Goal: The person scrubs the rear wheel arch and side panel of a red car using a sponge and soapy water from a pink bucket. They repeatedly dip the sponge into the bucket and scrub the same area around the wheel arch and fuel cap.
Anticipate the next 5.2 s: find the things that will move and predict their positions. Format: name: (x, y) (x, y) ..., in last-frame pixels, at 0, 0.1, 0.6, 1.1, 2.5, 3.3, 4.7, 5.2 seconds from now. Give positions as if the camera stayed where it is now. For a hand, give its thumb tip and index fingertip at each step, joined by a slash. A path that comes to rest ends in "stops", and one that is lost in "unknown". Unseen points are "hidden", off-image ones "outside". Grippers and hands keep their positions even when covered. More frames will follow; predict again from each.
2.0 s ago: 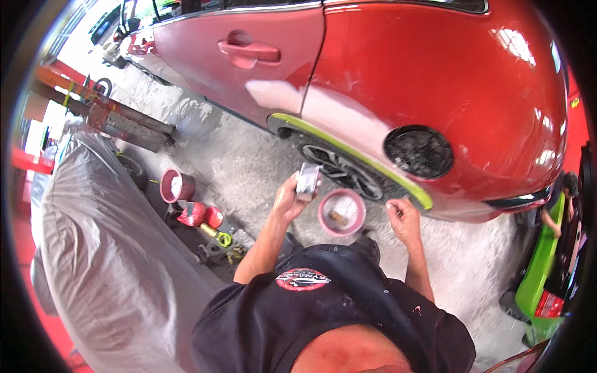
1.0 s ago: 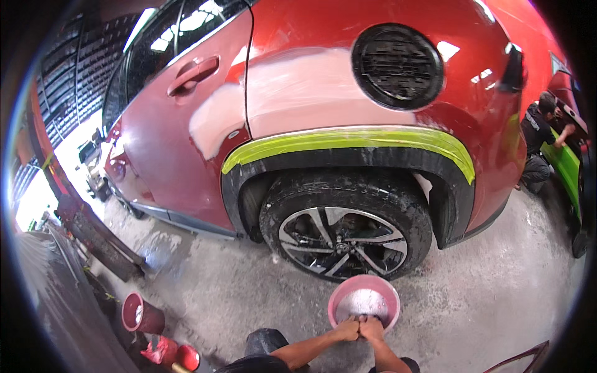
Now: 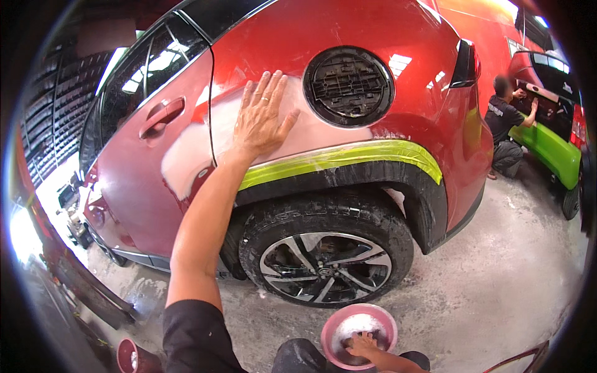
folded black and yellow sandpaper: hidden hidden hidden hidden outside (224, 357) (360, 355) (357, 321)
left hand: (294, 110)/(290, 80) (291, 113)/(285, 84) (309, 147)/(319, 120) (312, 143)/(323, 117) outside (219, 360)/(217, 355) (355, 356)/(354, 350) (350, 319)/(349, 315)
right hand: (350, 348)/(354, 339) (348, 353)/(349, 344) (360, 350)/(365, 338) (362, 356)/(361, 354) (370, 335)/(374, 336) (349, 354)/(353, 349) (360, 351)/(361, 346) (357, 317)/(363, 317)

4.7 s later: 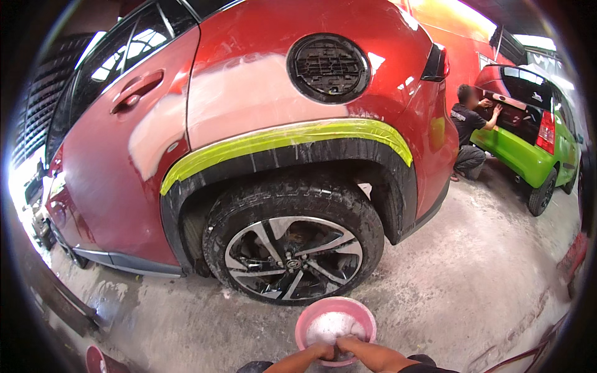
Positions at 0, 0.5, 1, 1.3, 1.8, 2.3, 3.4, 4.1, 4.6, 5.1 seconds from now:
folded black and yellow sandpaper: (338, 352) (332, 314) (331, 321) (331, 341) (385, 109) (370, 118) (355, 100) (377, 95) (287, 98) (247, 108)
left hand: (333, 353)/(331, 347) (325, 313)/(323, 310) (330, 317)/(321, 309) (313, 320)/(303, 315) (313, 316)/(308, 311) (318, 322)/(309, 313) (322, 324)/(307, 315) (316, 322)/(306, 313) (318, 313)/(316, 310) (317, 312)/(315, 307)
right hand: (337, 347)/(337, 343) (333, 310)/(338, 311) (334, 329)/(331, 324) (332, 346)/(331, 345) (360, 125)/(352, 104) (338, 126)/(337, 106) (355, 137)/(335, 123) (380, 127)/(357, 119) (299, 135)/(272, 129) (248, 142)/(230, 135)

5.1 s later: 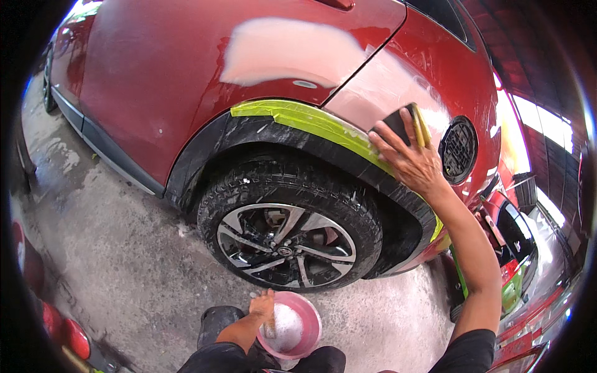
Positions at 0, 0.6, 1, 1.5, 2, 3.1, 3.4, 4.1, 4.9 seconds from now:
folded black and yellow sandpaper: (403, 128) (382, 116) (402, 130) (418, 136) (432, 87) (417, 69) (355, 133) (431, 107) (449, 116)
right hand: (374, 149)/(365, 128) (359, 151)/(354, 126) (377, 152)/(371, 129) (388, 154)/(384, 129) (393, 99)/(393, 77) (373, 63)/(386, 48) (311, 135)/(327, 108) (399, 104)/(414, 86) (418, 101)/(434, 87)

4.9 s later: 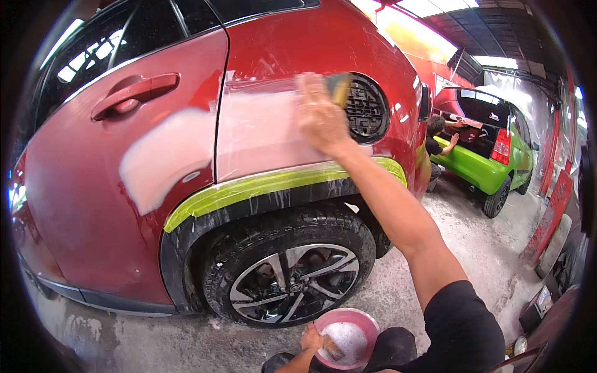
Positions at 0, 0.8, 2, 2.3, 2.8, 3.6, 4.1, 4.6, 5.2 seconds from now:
folded black and yellow sandpaper: (334, 90) (348, 89) (354, 108) (277, 80) (278, 113) (304, 89) (269, 132) (273, 115) (285, 145)
right hand: (298, 103)/(304, 77) (311, 96)/(316, 71) (319, 120)/(323, 97) (258, 114)/(253, 82) (261, 149)/(248, 125) (270, 120)/(262, 97) (243, 158)/(237, 133) (248, 140)/(240, 116) (274, 181)/(252, 163)

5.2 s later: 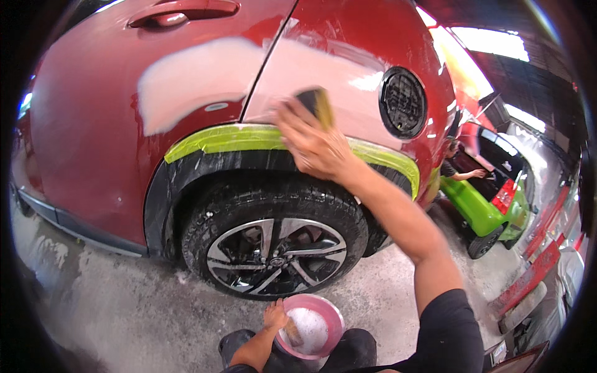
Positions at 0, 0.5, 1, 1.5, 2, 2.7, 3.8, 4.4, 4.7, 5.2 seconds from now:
folded black and yellow sandpaper: (313, 107) (283, 93) (327, 107) (430, 160) (415, 142) (410, 163) (385, 137) (407, 153) (389, 125) (391, 130)
right hand: (290, 140)/(274, 115) (277, 132)/(255, 113) (316, 142)/(296, 122) (413, 175)/(411, 157) (392, 162)/(390, 140) (384, 160)/(394, 144) (353, 151)/(358, 127) (374, 147)/(385, 130) (358, 114)/(376, 101) (358, 135)/(378, 108)

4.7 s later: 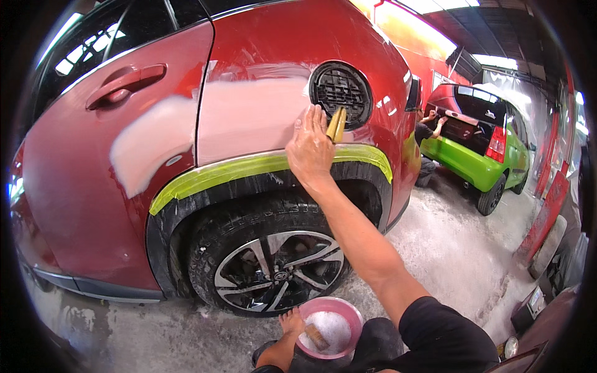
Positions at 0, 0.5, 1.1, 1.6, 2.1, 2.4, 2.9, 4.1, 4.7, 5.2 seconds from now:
folded black and yellow sandpaper: (332, 124) (336, 128) (330, 121) (330, 226) (340, 331) (331, 353) (325, 332) (329, 330) (327, 332) (331, 325)
pink sponge: hidden hidden hidden hidden hidden hidden (306, 350) (223, 56) (200, 171) (291, 45)
left hand: (302, 318)/(295, 308) (306, 320)/(298, 309) (303, 318)/(296, 310) (300, 315)/(296, 305) (314, 342)/(313, 340) (321, 364)/(318, 364) (313, 345)/(311, 345) (220, 67)/(222, 54) (200, 187)/(194, 169) (288, 56)/(294, 45)
right hand: (300, 124)/(313, 106) (308, 143)/(317, 112) (306, 135)/(320, 103) (330, 226)/(333, 205) (322, 347)/(324, 344) (331, 360)/(332, 357) (323, 332)/(327, 332) (320, 337)/(324, 336) (320, 342)/(321, 339) (326, 341)/(327, 338)

